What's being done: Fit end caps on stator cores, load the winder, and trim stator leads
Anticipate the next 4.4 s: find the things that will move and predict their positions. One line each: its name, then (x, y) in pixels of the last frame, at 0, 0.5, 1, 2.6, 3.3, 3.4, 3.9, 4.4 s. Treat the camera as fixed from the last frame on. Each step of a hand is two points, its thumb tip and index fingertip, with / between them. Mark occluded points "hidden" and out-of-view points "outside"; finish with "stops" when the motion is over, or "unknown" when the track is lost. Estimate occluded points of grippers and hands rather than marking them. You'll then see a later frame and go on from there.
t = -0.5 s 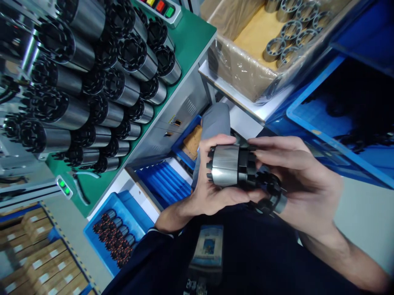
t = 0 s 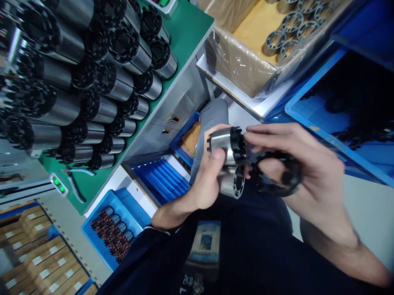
steel stator core: hidden hidden (216, 131) hidden (55, 50) (70, 34) hidden hidden
black plastic end cap: (237, 150) (232, 138) (228, 128) hidden hidden hidden hidden hidden
black plastic end cap: (276, 174) (257, 166) (236, 169) hidden hidden hidden hidden hidden
right hand: (251, 164)/(251, 135) (247, 188)/(269, 168) (231, 194)/(241, 169) outside/(64, 233) (232, 190)/(221, 184) (227, 184)/(216, 180) (215, 143)/(205, 138) (129, 121)/(119, 118)

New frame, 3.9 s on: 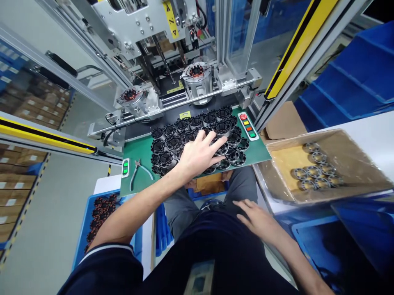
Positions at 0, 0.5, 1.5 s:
left hand: (223, 156)/(225, 138) (167, 168)/(162, 159) (177, 167)/(176, 160)
right hand: (238, 214)/(231, 203) (219, 190)/(213, 183) (181, 163)/(182, 159)

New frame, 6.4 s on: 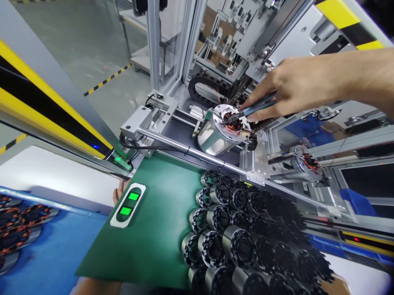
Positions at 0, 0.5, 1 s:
blue-handled wire cutters: (249, 110) (219, 211) outside

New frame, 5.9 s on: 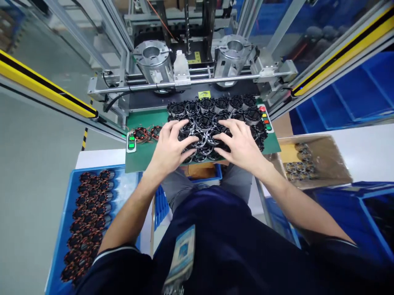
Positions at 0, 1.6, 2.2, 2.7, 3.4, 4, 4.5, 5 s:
steel stator with black end caps: (225, 135) (253, 48) (237, 33) (236, 39) (233, 46) stops
steel stator with black end caps: (185, 135) (190, 166) (167, 173) (168, 161) (163, 140) (152, 137) (133, 139) (133, 56)
left hand: (194, 148)/(196, 141) (194, 176)/(189, 177) (168, 177)/(164, 180) (173, 166)/(155, 162) (166, 148)/(162, 131) (144, 132)/(168, 132) (139, 132)/(162, 136) (131, 147)/(137, 144)
right hand: (217, 147)/(215, 140) (246, 59)/(250, 32) (231, 53)/(233, 30) unknown

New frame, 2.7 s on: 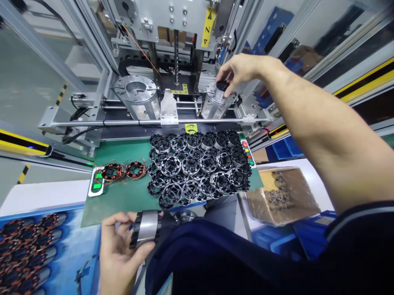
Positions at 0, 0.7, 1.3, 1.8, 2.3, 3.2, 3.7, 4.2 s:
steel stator with black end caps: (147, 227) (148, 231) (135, 215) (108, 223) (121, 102) (134, 82) (135, 84) (136, 86)
left hand: (153, 235)/(128, 222) (145, 257)/(142, 195) (117, 203)/(151, 194) (110, 202)/(141, 208) (96, 203)/(107, 191) (115, 194)/(112, 192) (114, 198)/(113, 196) (112, 196)/(110, 196)

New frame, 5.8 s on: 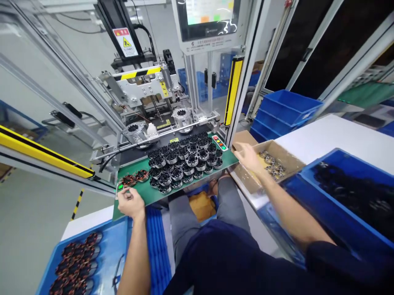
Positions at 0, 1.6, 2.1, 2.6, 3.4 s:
left hand: (132, 185)/(129, 189) (197, 161)/(192, 159) (205, 163)/(199, 156) (271, 175)/(271, 167) (279, 163)/(277, 163)

